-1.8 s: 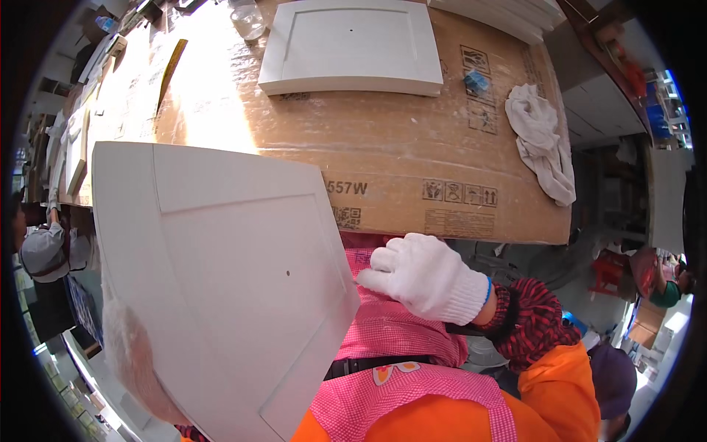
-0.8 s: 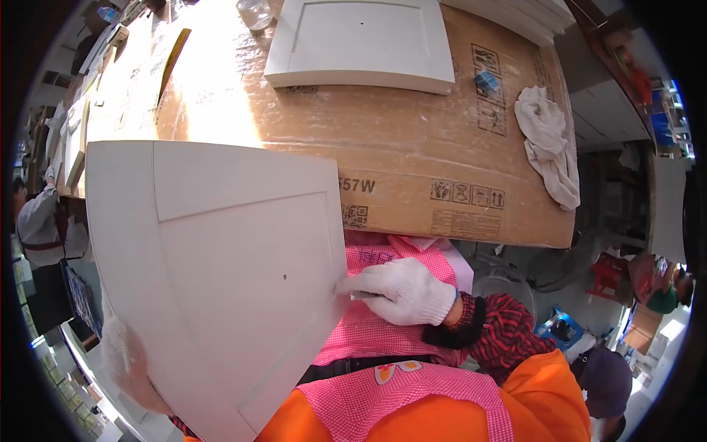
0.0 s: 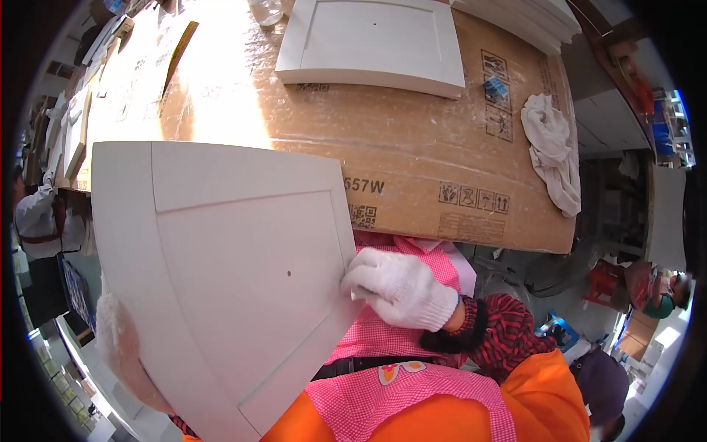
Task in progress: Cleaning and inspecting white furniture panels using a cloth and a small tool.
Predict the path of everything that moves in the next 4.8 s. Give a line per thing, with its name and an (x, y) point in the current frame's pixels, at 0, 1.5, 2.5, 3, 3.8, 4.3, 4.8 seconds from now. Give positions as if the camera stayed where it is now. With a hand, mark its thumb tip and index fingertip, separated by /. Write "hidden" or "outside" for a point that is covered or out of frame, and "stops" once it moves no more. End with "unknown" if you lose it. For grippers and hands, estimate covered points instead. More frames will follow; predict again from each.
white furniture panel: (235, 276) (266, 283) (305, 262) (278, 231) (347, 246) (345, 243) (349, 241)
small metal scraper blade: (356, 294) (417, 291) (444, 274) (447, 260) (439, 247) (425, 209) (410, 170)
left hand: (142, 325)/(106, 300) (141, 305)/(122, 274) (205, 271)/(212, 265) (166, 288)/(163, 276) (325, 338)/(333, 326) (267, 265)/(289, 268) (287, 267)/(295, 271)
right hand: (370, 283)/(353, 271) (393, 303)/(402, 310) (417, 275)/(411, 286) (430, 255)/(414, 259) (435, 252)/(419, 254) (420, 262)/(417, 264) (422, 181)/(412, 169)

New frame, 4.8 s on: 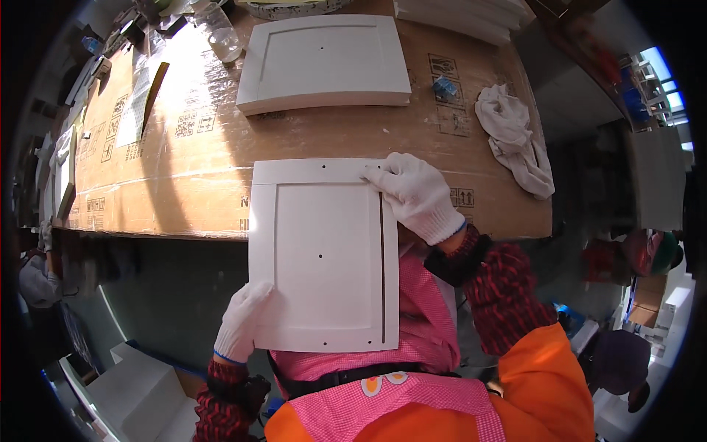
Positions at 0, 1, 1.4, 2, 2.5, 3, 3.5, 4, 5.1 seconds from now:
white furniture panel: (321, 255) (325, 253) (332, 253) (294, 231) (272, 203) (275, 208) stops
small metal scraper blade: (367, 179) (458, 209) (434, 207) (418, 274) (355, 161) hidden hidden hidden hidden
left hand: (265, 286)/(274, 290) (233, 261)/(271, 272) (244, 264)/(288, 270) (297, 306)/(293, 284) (302, 249)/(338, 253) (311, 248)/(351, 265) (313, 250)/(350, 266) (309, 248)/(352, 269) (309, 248)/(347, 264)
right hand: (380, 188)/(369, 177) (468, 218)/(460, 204) (445, 219)/(437, 206) (418, 289)/(415, 273) (364, 171)/(362, 162) (352, 210)/(345, 201) (362, 229)/(349, 209) (362, 266)/(352, 254) (365, 280)/(359, 273)

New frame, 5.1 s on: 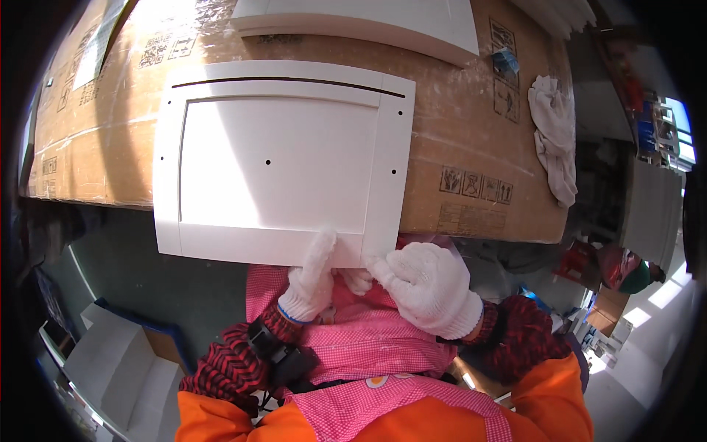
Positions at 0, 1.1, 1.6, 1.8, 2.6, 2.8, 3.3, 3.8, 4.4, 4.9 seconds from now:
white furniture panel: (273, 162) (274, 161) (274, 162) (275, 164) (288, 181) (285, 180) (270, 198) (237, 234) (238, 229) (230, 229)
small metal scraper blade: hidden hidden hidden hidden hidden hidden hidden (395, 178) (405, 162) (413, 149)
left hand: (313, 225)/(356, 246) (287, 230)/(340, 218) (288, 230)/(358, 244) (292, 229)/(344, 226) (344, 235)/(375, 254) (344, 247)/(371, 261) (317, 270)/(346, 299) (280, 337)/(282, 317) (278, 334)/(280, 316) (276, 331)/(275, 308)
right hand: (385, 277)/(377, 266) (362, 284)/(346, 258) (378, 260)/(359, 238) (366, 259)/(355, 236) (390, 254)/(372, 226) (406, 164)/(389, 143) (419, 172)/(408, 158) (403, 207)/(395, 183) (383, 268)/(375, 250) (415, 179)/(411, 169)

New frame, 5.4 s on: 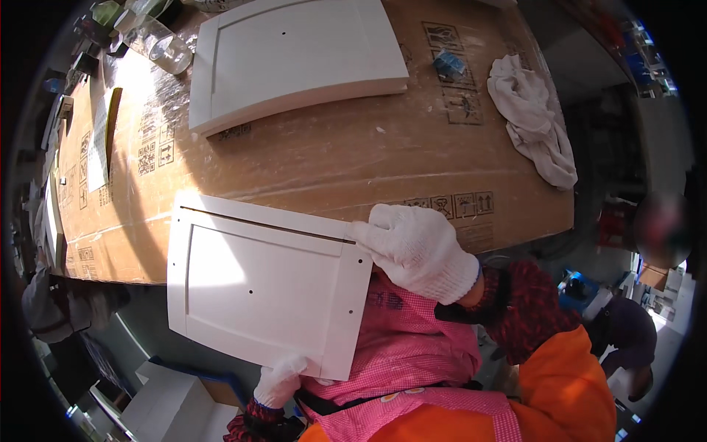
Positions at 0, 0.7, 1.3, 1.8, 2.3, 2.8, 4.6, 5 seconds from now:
white furniture panel: (257, 290) (267, 250) (296, 250) (298, 250) (300, 251) (303, 250) stops
small metal scraper blade: (375, 222) (379, 259) (408, 275) (412, 269) (414, 268) hidden hidden hidden
left hand: (296, 361)/(304, 354) (244, 316)/(257, 316) (287, 318)/(304, 325) (293, 321)/(307, 326) (286, 316)/(309, 332) (297, 320)/(311, 329) (295, 319)/(311, 327) (290, 316)/(313, 330)
right hand: (371, 238)/(364, 226) (391, 276)/(378, 261) (410, 288)/(409, 275) (413, 281)/(413, 271) (415, 278)/(415, 267) (401, 301)/(394, 288) (415, 274)/(414, 261) (411, 291)/(404, 274)

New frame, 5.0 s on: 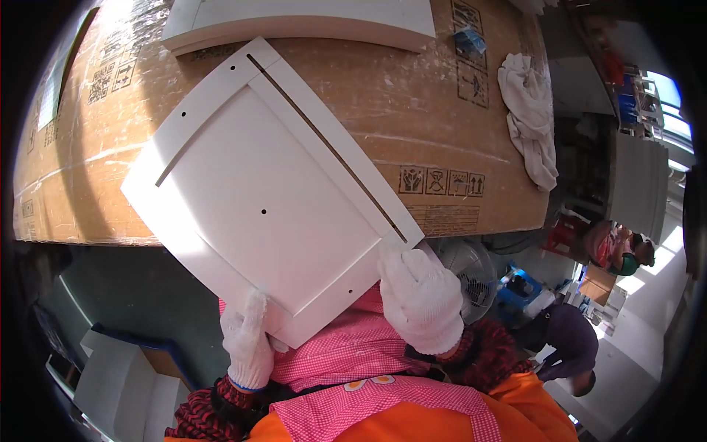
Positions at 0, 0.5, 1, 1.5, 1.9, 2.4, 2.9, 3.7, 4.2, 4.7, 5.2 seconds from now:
small metal scraper blade: hidden hidden (377, 266) hidden hidden hidden (413, 220) hidden hidden hidden (426, 221)
left hand: (243, 287)/(268, 305) (247, 287)/(268, 299) (244, 286)/(267, 303) (251, 288)/(265, 293) (243, 284)/(268, 301) (248, 282)/(269, 294) (251, 286)/(268, 292) (243, 284)/(263, 294) (255, 290)/(269, 293) (247, 284)/(264, 295) (234, 283)/(255, 295)
right hand: (386, 268)/(383, 249) (397, 255)/(398, 235) (377, 281)/(372, 258) (411, 239)/(403, 219) (414, 235)/(407, 216) (410, 236)/(411, 215) (413, 230)/(415, 212) (413, 237)/(408, 216) (414, 233)/(412, 215) (411, 244)/(402, 219) (430, 233)/(428, 212)

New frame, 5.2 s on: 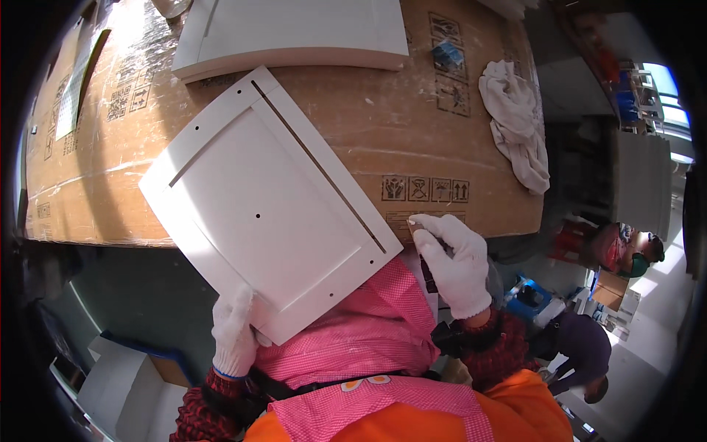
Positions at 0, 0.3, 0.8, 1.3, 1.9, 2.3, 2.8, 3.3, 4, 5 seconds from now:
white furniture panel: (262, 212) (253, 229) (259, 232) (260, 230) (261, 229) (260, 231) (263, 232) (266, 236) stops
small metal scraper blade: (413, 225) (367, 267) hidden hidden hidden hidden hidden hidden (308, 134) (309, 102)
left hand: (237, 282)/(257, 296) (211, 286)/(227, 293) (214, 283)/(226, 290) (215, 280)/(226, 287) (216, 280)/(225, 289) (215, 279)/(225, 288) (215, 280)/(227, 287) (218, 284)/(229, 293) (221, 287)/(230, 295) (227, 282)/(236, 291)
right hand: (418, 237)/(415, 217) (381, 279)/(370, 258) (354, 262)/(331, 251) (360, 283)/(339, 271) (363, 294)/(349, 284) (368, 289)/(342, 278) (353, 264)/(336, 250) (323, 163)/(310, 150) (327, 140)/(314, 130) (319, 111)/(316, 99)

